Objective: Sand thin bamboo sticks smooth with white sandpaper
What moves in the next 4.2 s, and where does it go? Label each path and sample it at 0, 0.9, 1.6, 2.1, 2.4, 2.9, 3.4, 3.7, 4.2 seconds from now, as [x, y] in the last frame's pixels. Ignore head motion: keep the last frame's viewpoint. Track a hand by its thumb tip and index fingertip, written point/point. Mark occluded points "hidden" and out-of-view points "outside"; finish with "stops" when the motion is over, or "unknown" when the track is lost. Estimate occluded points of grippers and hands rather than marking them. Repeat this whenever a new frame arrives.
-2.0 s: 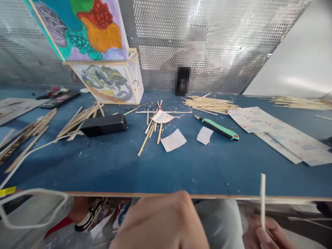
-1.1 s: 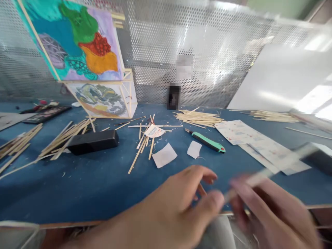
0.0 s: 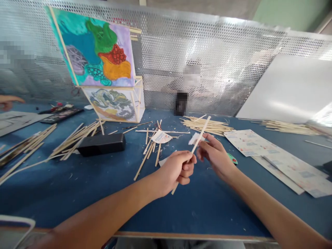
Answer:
thin bamboo stick: [191, 154] [192, 147] [193, 148] [192, 151] [191, 151] [193, 152] stops
small white sandpaper piece: [196, 139] [195, 149] [196, 148] [205, 135] [198, 144] [198, 148] stops
left hand: [193, 155]/[194, 162] [190, 148]/[189, 156] [191, 154]/[194, 163] [192, 154]/[193, 163] [192, 154]/[193, 163] stops
right hand: [195, 140]/[198, 143] [191, 146]/[193, 156] [199, 138]/[204, 142] [197, 140]/[203, 143] [197, 141]/[204, 145] [198, 139]/[207, 144] [198, 141]/[208, 144] [199, 140]/[208, 145] [197, 142]/[210, 147]

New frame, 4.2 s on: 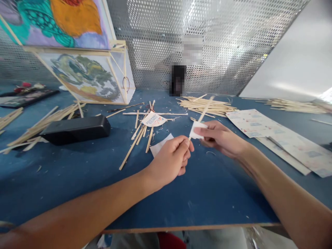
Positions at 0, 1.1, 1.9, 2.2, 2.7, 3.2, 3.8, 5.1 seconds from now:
thin bamboo stick: [192, 135] [186, 131] [192, 132] [190, 133] [188, 130] [188, 130] [191, 134] [217, 181]
small white sandpaper piece: [198, 130] [195, 121] [196, 128] [193, 128] [196, 123] [200, 118] [199, 128] [218, 162]
left hand: [190, 137]/[192, 149] [185, 134]/[187, 145] [190, 130]/[191, 145] [192, 133]/[190, 146] [188, 130]/[189, 143] [189, 131]/[191, 145] [191, 133]/[192, 147] [236, 191]/[210, 207]
right hand: [195, 121]/[211, 127] [196, 115]/[201, 129] [191, 128]/[194, 144] [192, 120]/[196, 140] [199, 115]/[200, 135] [201, 113]/[208, 128] [203, 112]/[208, 127] [236, 138]/[240, 160]

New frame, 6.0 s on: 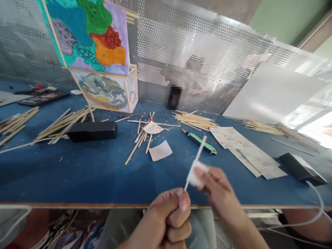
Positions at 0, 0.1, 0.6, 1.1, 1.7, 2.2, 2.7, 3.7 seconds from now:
thin bamboo stick: [187, 185] [188, 191] [190, 193] [188, 196] [191, 198] [194, 200] [191, 200] [191, 201]
small white sandpaper piece: [197, 174] [206, 164] [193, 183] [192, 192] [208, 170] [201, 196] [200, 192] [208, 185]
left hand: [188, 190]/[181, 209] [189, 193]/[182, 213] [188, 197]/[181, 219] [187, 202]/[180, 225] [187, 206]/[182, 230] [189, 208]/[184, 234] [190, 203]/[193, 229] [191, 209]/[195, 239]
right hand: [199, 164]/[200, 183] [201, 164]/[201, 185] [200, 166]/[206, 184] [196, 175]/[203, 192] [205, 176]/[206, 195] [206, 176]/[209, 192] [201, 180]/[209, 199] [207, 180]/[210, 204]

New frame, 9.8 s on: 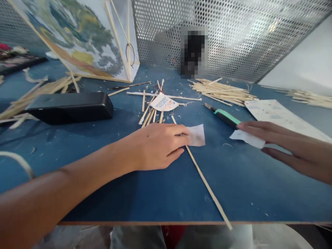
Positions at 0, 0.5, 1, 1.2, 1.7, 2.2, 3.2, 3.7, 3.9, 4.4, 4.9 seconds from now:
thin bamboo stick: [198, 169] [199, 169] [198, 168] [198, 166] [199, 169] [204, 169] [205, 172] [184, 117] [175, 126] [175, 133] [173, 135]
green and black utility knife: [227, 118] [237, 108] [210, 146] [205, 145] [213, 152] [215, 153] [244, 145] outside [211, 105] [199, 121] [198, 122]
left hand: [184, 148]/[191, 145] [177, 138]/[185, 138] [169, 129]/[183, 137] [165, 128]/[182, 136] [184, 138]/[178, 140] [192, 146]/[182, 145] [189, 145]/[191, 149] [187, 119]/[193, 119] [183, 123]/[185, 125] [181, 123]/[181, 130] [178, 125]/[181, 131]

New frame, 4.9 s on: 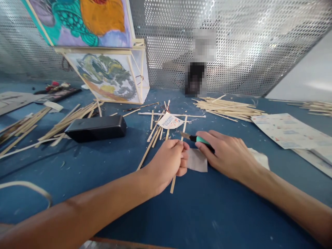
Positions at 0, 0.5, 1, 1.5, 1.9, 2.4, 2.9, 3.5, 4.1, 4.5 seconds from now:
thin bamboo stick: [179, 154] [181, 153] [182, 154] [193, 144] [203, 145] [229, 147] [230, 141] [253, 129] [212, 134] [177, 129]
green and black utility knife: [202, 141] [204, 140] [209, 137] [223, 134] [227, 133] stops
larger white sandpaper sheet: [196, 160] [196, 164] [199, 167] [202, 167] stops
left hand: [184, 143]/[186, 150] [186, 142]/[189, 150] [185, 143]/[189, 152] [194, 144]/[205, 148] [203, 150]/[210, 159] [210, 162]/[225, 168] [209, 157]/[221, 164] [193, 143]/[197, 144] [215, 146]/[209, 167] [183, 127]/[190, 133]
right hand: [200, 141]/[197, 135] [200, 143]/[195, 137] [203, 138]/[200, 134] [216, 134]/[213, 129] [227, 124]/[216, 127] [249, 113]/[248, 125] [254, 112]/[251, 120] [264, 123]/[243, 130] [212, 157]/[213, 122] [239, 120]/[234, 121]

